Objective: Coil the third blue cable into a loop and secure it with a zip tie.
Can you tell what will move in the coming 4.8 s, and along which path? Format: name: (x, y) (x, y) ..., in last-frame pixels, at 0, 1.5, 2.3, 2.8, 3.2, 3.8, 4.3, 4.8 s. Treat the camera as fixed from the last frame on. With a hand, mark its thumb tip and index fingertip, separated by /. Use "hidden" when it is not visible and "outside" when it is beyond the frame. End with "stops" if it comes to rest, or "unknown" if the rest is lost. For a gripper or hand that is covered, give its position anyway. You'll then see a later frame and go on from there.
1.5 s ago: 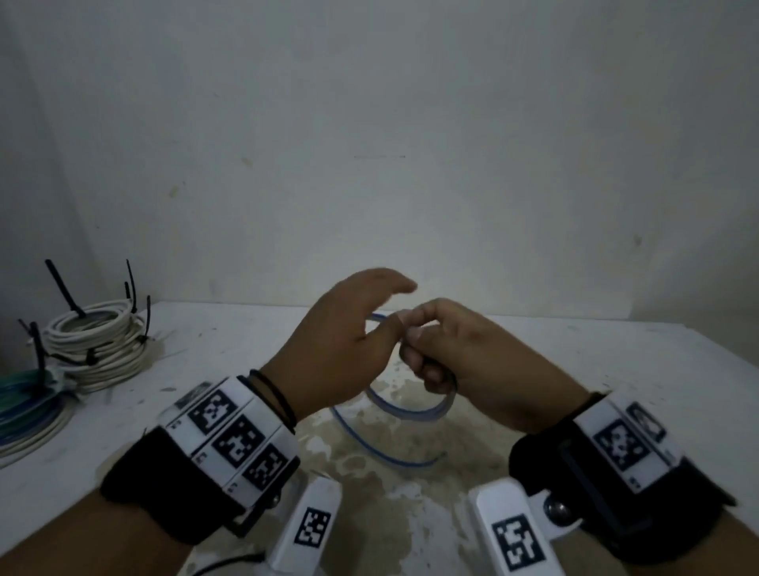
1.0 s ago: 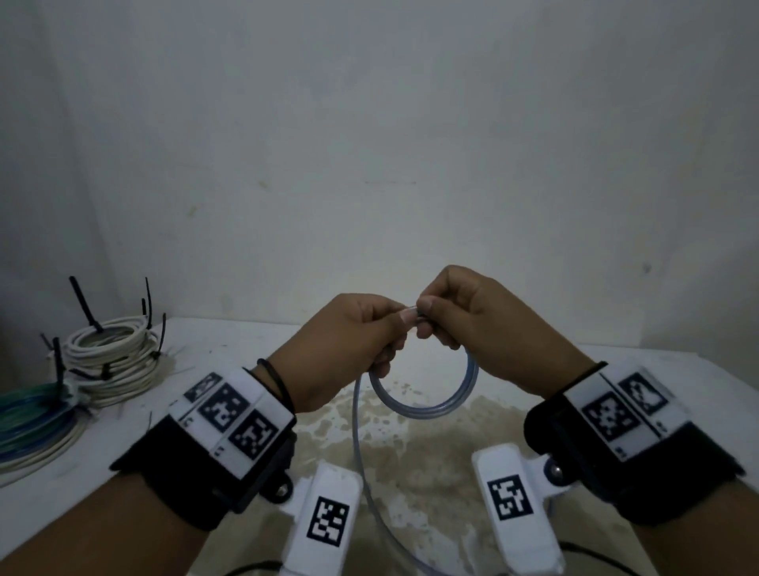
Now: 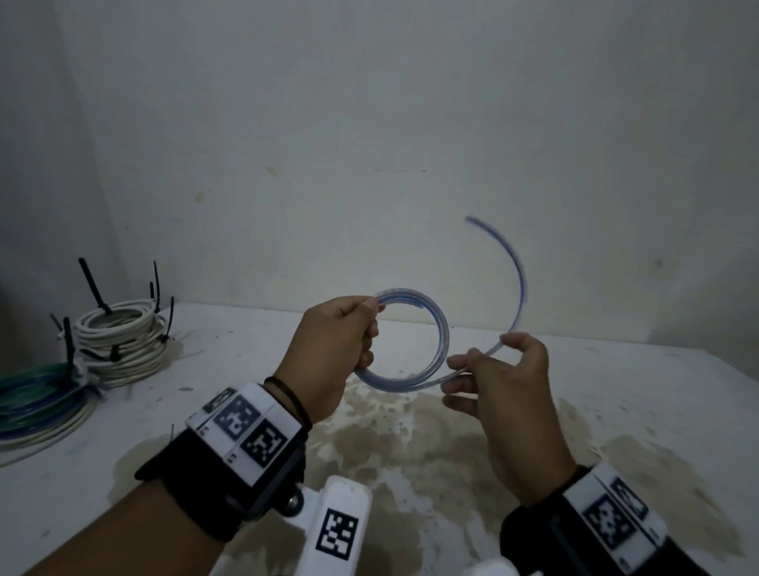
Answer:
translucent blue cable: (409, 340) (433, 391) (596, 449) (662, 498) (615, 468) (498, 417) (486, 417) (475, 425)
black zip tie: hidden hidden outside outside outside (516, 396) (486, 382) (470, 384)
left hand: (369, 301)/(388, 311) (415, 351)/(379, 387) (568, 387)/(593, 415) (621, 425)/(636, 466) (569, 405)/(600, 419) (455, 370)/(476, 385) (460, 378)/(483, 380) (458, 378)/(466, 373)
right hand: (475, 346)/(489, 331) (459, 351)/(439, 338) (647, 423)/(627, 401) outside outside (508, 404)/(497, 405) (485, 397)/(470, 391) (474, 397)/(467, 410)

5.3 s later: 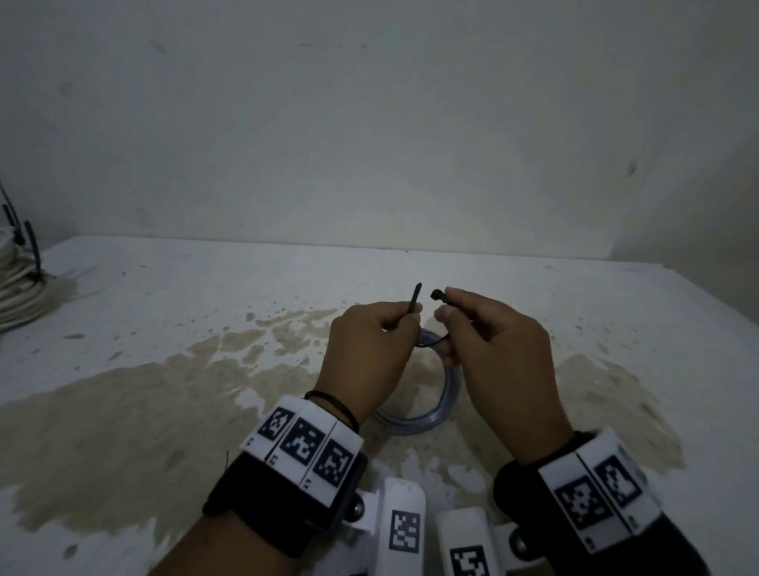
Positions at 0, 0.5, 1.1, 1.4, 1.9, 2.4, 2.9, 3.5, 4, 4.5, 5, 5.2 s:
translucent blue cable: (415, 385) (416, 395) (415, 396) (418, 395) (422, 392) (431, 388) (432, 387) (441, 392) (443, 392) (444, 394) (446, 395) (450, 394)
black zip tie: (429, 325) (434, 312) (435, 314) (432, 317) (437, 318) (448, 318) (455, 315) (451, 315) (449, 315) (463, 308) (441, 333) (455, 319)
left hand: (411, 309)/(421, 298) (417, 316)/(432, 308) (418, 315)/(430, 322) (424, 317)/(434, 331) (430, 316)/(445, 326) (434, 321)/(448, 334) (437, 323)/(450, 341) (434, 310)/(449, 301) (444, 324)/(453, 314) (445, 331)/(450, 327) (433, 333)/(441, 327) (434, 332)/(436, 340)
right hand: (449, 309)/(440, 286) (449, 307)/(437, 282) (448, 308)/(440, 291) (446, 309)/(438, 295) (446, 309)/(440, 304) (451, 307)/(450, 316) (453, 308)/(460, 330) (448, 308)/(446, 316) (455, 314)/(442, 315) (471, 291)/(460, 294) (450, 323)/(441, 326) (463, 318)/(451, 317)

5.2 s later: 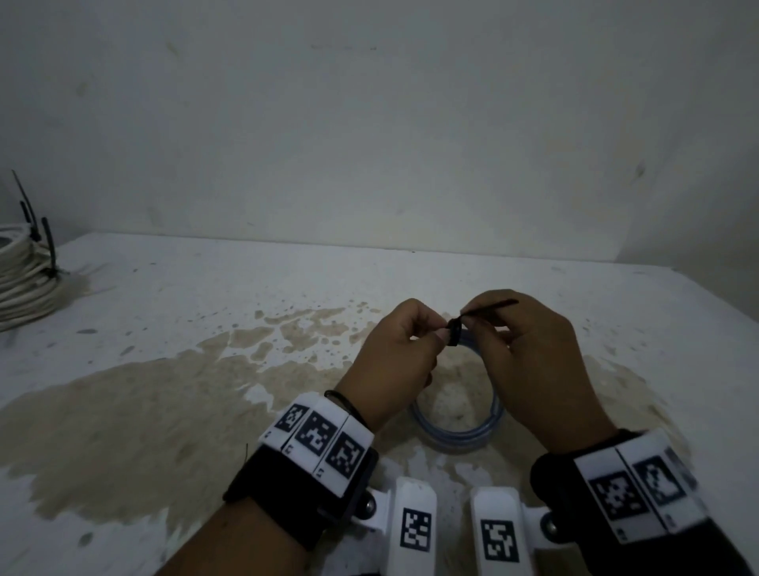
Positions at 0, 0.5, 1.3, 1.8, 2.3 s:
translucent blue cable: (458, 392) (458, 407) (381, 415) (66, 470) outside
black zip tie: (466, 316) (481, 302) (332, 325) outside outside
left hand: (442, 330)/(445, 339) (465, 334)/(464, 339) (347, 340)/(353, 331) outside/(6, 433) outside
right hand: (472, 316)/(460, 316) (481, 307)/(481, 329) (363, 336)/(348, 358) (22, 370)/(36, 378) (139, 338)/(130, 353)

